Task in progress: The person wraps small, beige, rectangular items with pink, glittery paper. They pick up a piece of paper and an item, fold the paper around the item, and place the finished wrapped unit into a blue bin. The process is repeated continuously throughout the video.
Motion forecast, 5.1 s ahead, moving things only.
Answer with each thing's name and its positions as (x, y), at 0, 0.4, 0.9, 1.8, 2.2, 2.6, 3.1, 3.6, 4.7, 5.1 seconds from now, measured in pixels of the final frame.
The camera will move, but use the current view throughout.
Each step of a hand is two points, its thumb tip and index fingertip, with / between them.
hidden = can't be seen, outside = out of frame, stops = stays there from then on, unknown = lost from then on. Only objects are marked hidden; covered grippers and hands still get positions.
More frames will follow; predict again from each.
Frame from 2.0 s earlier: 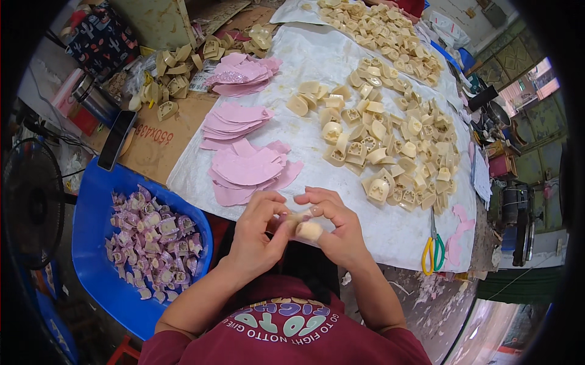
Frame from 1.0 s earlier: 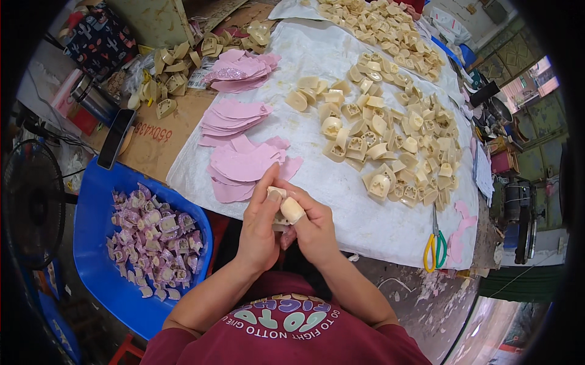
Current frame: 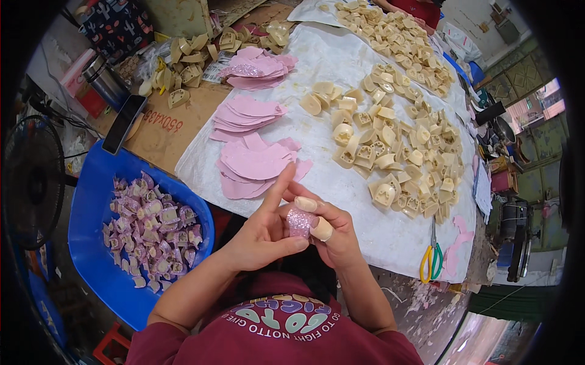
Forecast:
beige block in pink glitter wrap: (300, 223) (301, 226) (296, 224) (307, 209) (300, 203) (303, 203) (308, 217) (304, 208) (168, 204) hidden
left hand: (305, 238)/(288, 165) (284, 228)/(317, 194) (284, 235)/(290, 209) (309, 220)/(295, 200) (308, 213)/(291, 194) (295, 208)/(298, 180) (303, 211)/(310, 197) (304, 220)/(300, 203) (168, 205)/(161, 185) (208, 197)/(195, 174)
right hand: (306, 226)/(298, 193) (314, 211)/(303, 205) (307, 217)/(300, 209) (320, 199)/(310, 186) (316, 203)/(308, 181) (315, 206)/(312, 183) (308, 226)/(300, 232) (342, 200)/(320, 209) (291, 207)/(293, 186) (266, 174)/(268, 169)

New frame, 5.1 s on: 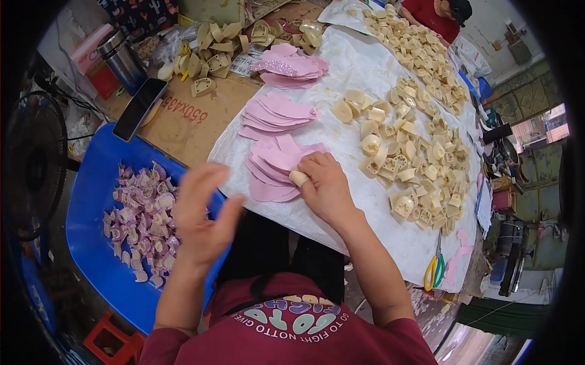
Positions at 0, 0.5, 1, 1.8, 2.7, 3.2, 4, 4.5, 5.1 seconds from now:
beige plastic block: (370, 144) (370, 144) (374, 163) (334, 233) (341, 233) (342, 235) (346, 223) (336, 224) (334, 224)
pink glitter paper strip: (285, 158) (318, 172) (305, 182) (338, 186) (322, 206) (322, 209) (332, 208) (327, 220) (321, 232)
left hand: (240, 199)/(230, 175) (309, 198)/(306, 173) (295, 170)/(309, 165) (332, 178)/(345, 171) (309, 200)/(329, 189) (320, 208)/(339, 195) (329, 213)/(337, 204) (329, 226)/(329, 219) (330, 215)/(337, 203)
right hand: (294, 177)/(297, 173) (344, 188)/(344, 175) (377, 173)/(378, 153) (337, 245)/(338, 216) (338, 238)/(356, 223) (338, 241)/(360, 228) (352, 233)/(365, 224) (346, 236)/(350, 223) (335, 236)/(342, 224)

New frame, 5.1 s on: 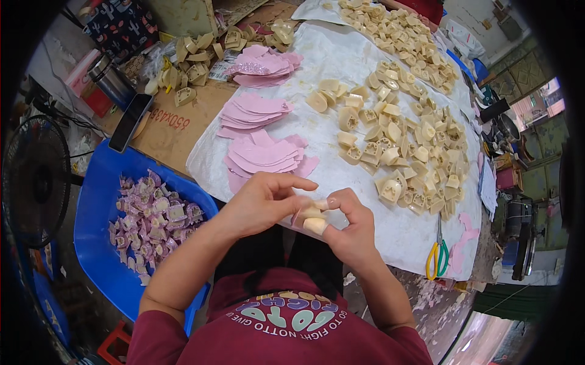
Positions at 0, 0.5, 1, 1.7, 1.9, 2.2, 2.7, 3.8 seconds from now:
beige plastic block: (310, 212) (313, 208) (293, 204) (320, 211) (315, 203) (311, 204) (304, 209) (302, 198)
pink glitter paper strip: (299, 222) (299, 225) (312, 198) (331, 207) (326, 202) (315, 207) (304, 217) (291, 209)
left hand: (304, 203)/(312, 191) (303, 203)/(306, 201) (284, 217)/(283, 208) (305, 222)/(313, 218) (304, 216)/(311, 210) (302, 208)/(306, 204) (307, 207)/(303, 198) (288, 188)/(310, 176)
right hand: (313, 224)/(318, 211) (309, 217)/(315, 208) (318, 237)/(349, 173) (338, 222)/(326, 203) (323, 218)/(322, 198) (314, 219)/(321, 201) (318, 215)/(314, 198) (311, 225)/(315, 207)

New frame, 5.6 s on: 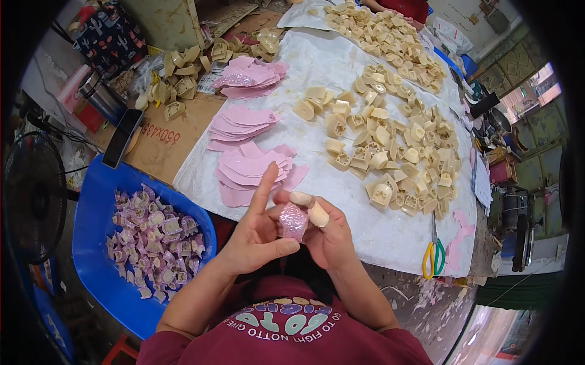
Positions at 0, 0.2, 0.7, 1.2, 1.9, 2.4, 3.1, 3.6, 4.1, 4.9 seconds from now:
beige plastic block: (292, 222) (301, 230) (299, 234) (300, 218) (298, 209) (303, 212) (305, 215) (300, 220) (302, 215) hidden
pink glitter paper strip: (292, 222) (299, 236) (293, 240) (298, 209) (298, 198) (304, 203) (303, 215) (300, 220) (302, 206) hidden
pink glitter paper strip: hidden hidden hidden hidden hidden hidden (255, 164) (255, 164) (255, 164) (245, 157)
left hand: (299, 242)/(273, 167) (288, 236)/(312, 193) (290, 244)/(297, 219) (306, 230)/(294, 208) (309, 221)/(288, 205) (298, 215)/(295, 185) (304, 220)/(306, 192) (307, 231)/(301, 219) (294, 210)/(300, 195) (164, 220)/(158, 198)
right hand: (314, 209)/(293, 198) (316, 213)/(301, 213) (314, 224)/(306, 217) (314, 205)/(305, 199) (316, 210)/(306, 189) (310, 213)/(295, 219) (320, 204)/(314, 235) (318, 223)/(313, 214) (310, 229)/(305, 222) (259, 169)/(258, 158)

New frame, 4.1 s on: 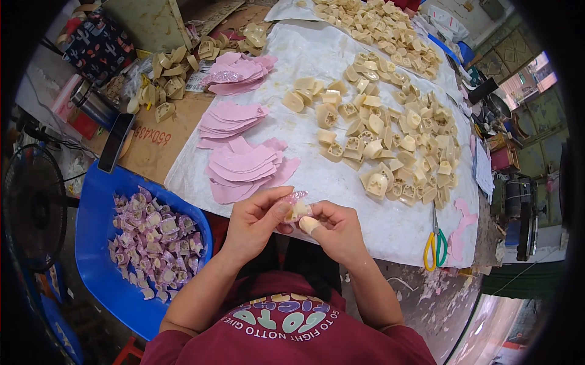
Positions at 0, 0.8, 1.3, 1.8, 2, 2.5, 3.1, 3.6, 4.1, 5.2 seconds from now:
beige plastic block: (326, 137) (326, 137) (326, 137) (326, 137) (327, 138) (329, 141) (310, 203) (296, 208) (314, 218) (293, 223)
pink glitter paper strip: (244, 159) (236, 153) (245, 159) (272, 142) (294, 132) (243, 183) (313, 161) (300, 169) (289, 166) (260, 199)
left hand: (286, 205)/(292, 189) (159, 219)/(152, 198) (243, 193)/(240, 180) (248, 190)/(244, 178) (247, 191)/(237, 173) (224, 174)/(238, 166) (301, 158)/(319, 174) (282, 162)/(304, 175) (278, 166)/(293, 151) (270, 198)/(295, 183)
right hand: (304, 223)/(299, 216) (252, 164)/(249, 153) (271, 152)/(269, 144) (288, 134)/(284, 129) (311, 148)/(312, 138) (325, 149)/(328, 133) (310, 218)/(315, 190) (308, 217)/(303, 196) (320, 214)/(316, 199) (303, 226)/(311, 210)

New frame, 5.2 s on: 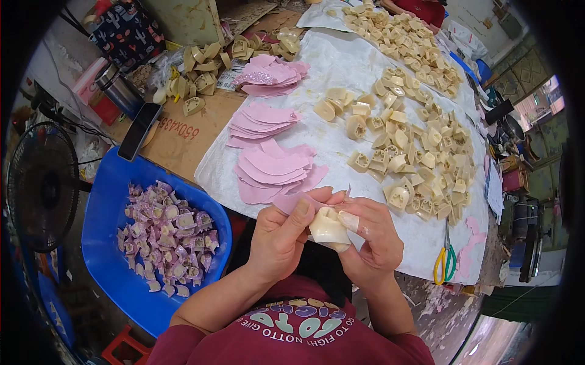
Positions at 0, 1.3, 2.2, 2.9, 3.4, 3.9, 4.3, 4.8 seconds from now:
beige plastic block: (328, 227) (324, 225) (334, 219) (324, 223) (323, 237) (314, 209) (314, 212) (323, 225)
pink glitter paper strip: (298, 203) (308, 231) (317, 233) (312, 227) (338, 227) (323, 206) (324, 221) (324, 236)
left hand: (307, 202)/(329, 189) (316, 222)/(322, 212) (314, 219)/(326, 206) (311, 230)/(314, 224) (309, 248)/(318, 241) (307, 223)/(313, 215) (307, 219)/(309, 214) (320, 225)/(317, 217)
right hand: (332, 232)/(345, 216) (329, 234)/(333, 223) (330, 228)/(333, 219) (324, 238)/(335, 212) (355, 231)/(340, 221) (327, 221)/(321, 205) (339, 226)/(325, 210) (330, 224)/(335, 213)

